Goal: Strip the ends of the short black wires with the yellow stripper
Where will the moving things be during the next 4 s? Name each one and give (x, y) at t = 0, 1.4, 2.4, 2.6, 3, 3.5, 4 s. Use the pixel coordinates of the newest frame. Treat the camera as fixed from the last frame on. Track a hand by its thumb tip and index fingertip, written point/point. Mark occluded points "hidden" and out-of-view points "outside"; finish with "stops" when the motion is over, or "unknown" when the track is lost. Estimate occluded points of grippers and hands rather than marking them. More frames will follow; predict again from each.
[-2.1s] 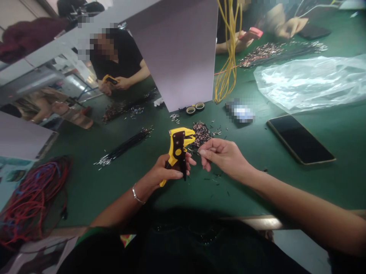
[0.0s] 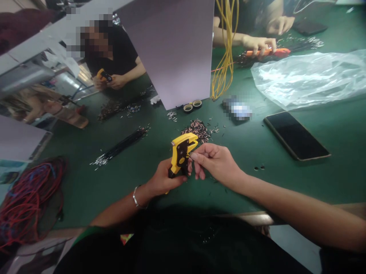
yellow wire stripper: (181, 156) (182, 156) (174, 150) (172, 150) (175, 155) (171, 166) (176, 175)
short black wire: (190, 155) (188, 159) (191, 151) (194, 149) (184, 129) (168, 124) (134, 142)
left hand: (189, 178)/(188, 171) (189, 173)/(187, 168) (185, 170)/(185, 157) (180, 168)/(183, 157) (182, 173)/(185, 162) (175, 197)/(181, 175) (182, 206)/(184, 192)
right hand: (187, 154)/(196, 162) (186, 157)/(193, 163) (193, 151)/(196, 153) (195, 149)/(198, 149) (182, 122)/(184, 120) (165, 123)/(166, 122) (141, 139)/(142, 142)

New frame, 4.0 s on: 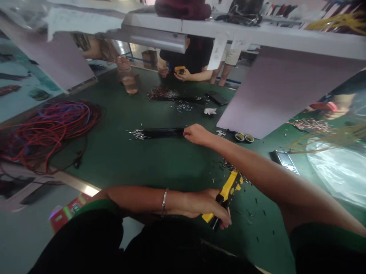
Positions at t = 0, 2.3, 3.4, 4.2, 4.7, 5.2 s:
yellow wire stripper: (227, 193) (226, 189) (244, 164) (240, 162) (233, 158) (229, 152)
short black wire: hidden hidden (290, 251) (288, 184) (295, 206) (261, 194)
left hand: (233, 230)/(229, 214) (225, 223)/(230, 200) (246, 188)/(249, 177) (242, 188)/(244, 173) (230, 184)/(239, 169) (229, 178)/(235, 162)

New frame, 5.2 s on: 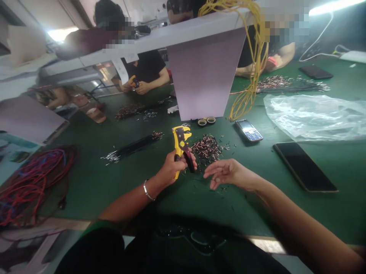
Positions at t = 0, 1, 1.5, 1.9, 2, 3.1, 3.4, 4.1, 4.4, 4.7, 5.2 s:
yellow wire stripper: (181, 145) (186, 144) (185, 145) (190, 149) (191, 150) (188, 149) (188, 150) (191, 153) (193, 156) (194, 156) (191, 152)
short black wire: (217, 170) (218, 174) (232, 170) (228, 168) (229, 169) (225, 177) (224, 181) (223, 189) (224, 189) (225, 193) (220, 187)
left hand: (188, 167)/(191, 152) (189, 168)/(197, 149) (188, 170)/(197, 152) (191, 176)/(200, 158) (192, 178)/(202, 160) (189, 176)/(198, 157) (189, 177)/(199, 158) (192, 179)/(201, 160) (194, 182)/(204, 163) (197, 183)/(205, 166) (192, 178)/(203, 158)
right hand: (216, 184)/(207, 176) (215, 175)/(217, 179) (224, 165)/(222, 165) (223, 167)/(219, 168) (223, 168)/(220, 168) (218, 180)/(214, 180) (214, 181)/(214, 183) (212, 186)/(212, 186) (210, 182)/(213, 187) (210, 182)/(207, 179) (215, 187)/(214, 188)

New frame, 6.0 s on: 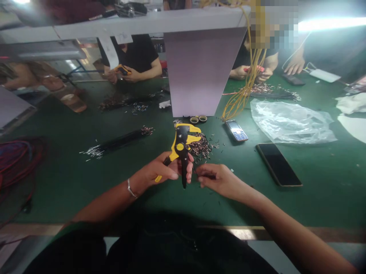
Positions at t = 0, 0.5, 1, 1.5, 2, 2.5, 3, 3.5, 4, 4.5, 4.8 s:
yellow wire stripper: (180, 148) (181, 147) (186, 152) (185, 154) (185, 157) (181, 154) (181, 150) (185, 151) (186, 156) stops
short black wire: (200, 176) (208, 161) (209, 163) (204, 163) (203, 165) (202, 163) (206, 160) (210, 157) (214, 152) stops
left hand: (177, 179)/(191, 162) (182, 177)/(192, 156) (188, 180)/(198, 161) (189, 180)/(196, 163) (188, 179)/(191, 168) (187, 172)/(184, 167) (190, 173)/(190, 162) (188, 176)/(194, 162) (184, 182)/(194, 169) (187, 183)/(190, 174) (187, 182)/(188, 175)
right hand: (199, 181)/(196, 180) (205, 161)/(205, 167) (208, 163)/(208, 172) (204, 165)/(200, 174) (203, 167)/(202, 174) (202, 165)/(201, 172) (206, 161)/(203, 168) (211, 159)/(208, 163) (217, 154)/(214, 156) stops

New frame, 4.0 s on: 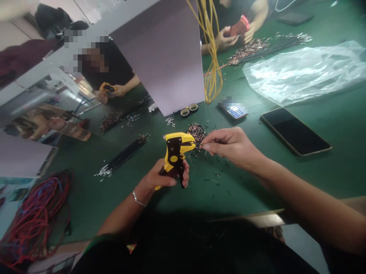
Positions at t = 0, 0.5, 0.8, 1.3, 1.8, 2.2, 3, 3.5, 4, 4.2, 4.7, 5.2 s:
yellow wire stripper: (174, 157) (174, 158) (174, 158) (168, 154) (162, 147) (161, 147) (159, 145) (162, 145) (169, 150) (173, 153) (176, 155) (178, 157)
short black wire: (200, 145) (201, 146) (201, 146) (199, 143) (202, 142) (196, 158) (193, 159) (191, 150) (194, 153) (194, 154) (190, 158) (189, 160)
left hand: (176, 185)/(187, 168) (180, 185)/(184, 173) (181, 184)/(183, 175) (180, 177)/(180, 168) (173, 172)/(176, 159) (172, 172)/(177, 157) (172, 168)/(177, 153) (173, 170)/(175, 149) (179, 177)/(184, 155) (182, 179)/(187, 157) (186, 179)/(190, 162) (188, 177)/(188, 169)
right hand: (202, 146)/(202, 149) (202, 147)/(201, 151) (202, 147)/(202, 150) (202, 145)/(201, 147) (204, 143)/(204, 148) (198, 158)/(199, 163) (196, 159)/(197, 164) (199, 151)/(201, 156) (200, 151)/(203, 159) (199, 153)/(203, 160) (195, 159)/(196, 169) (193, 161)/(195, 171)

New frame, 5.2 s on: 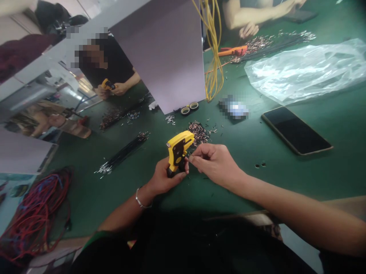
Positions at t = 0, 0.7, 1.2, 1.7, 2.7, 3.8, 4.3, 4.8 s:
yellow wire stripper: (178, 155) (175, 153) (170, 150) (175, 156) (169, 152) (156, 142) (167, 145) (177, 153)
short black wire: (188, 158) (186, 158) (199, 146) (210, 154) (209, 156) (192, 159) (193, 148) (193, 151)
left hand: (188, 175)/(187, 167) (186, 169)/(181, 166) (176, 176)/(183, 160) (177, 185)/(187, 169) (180, 177)/(179, 171) (170, 166)/(174, 150) (175, 169)/(180, 150) (185, 178)/(190, 159)
right hand: (193, 158)/(194, 169) (191, 160)/(192, 166) (198, 144)/(196, 148) (199, 144)/(201, 150) (198, 145)/(199, 149) (194, 159)/(196, 165) (198, 147)/(201, 155) (195, 152)/(200, 161)

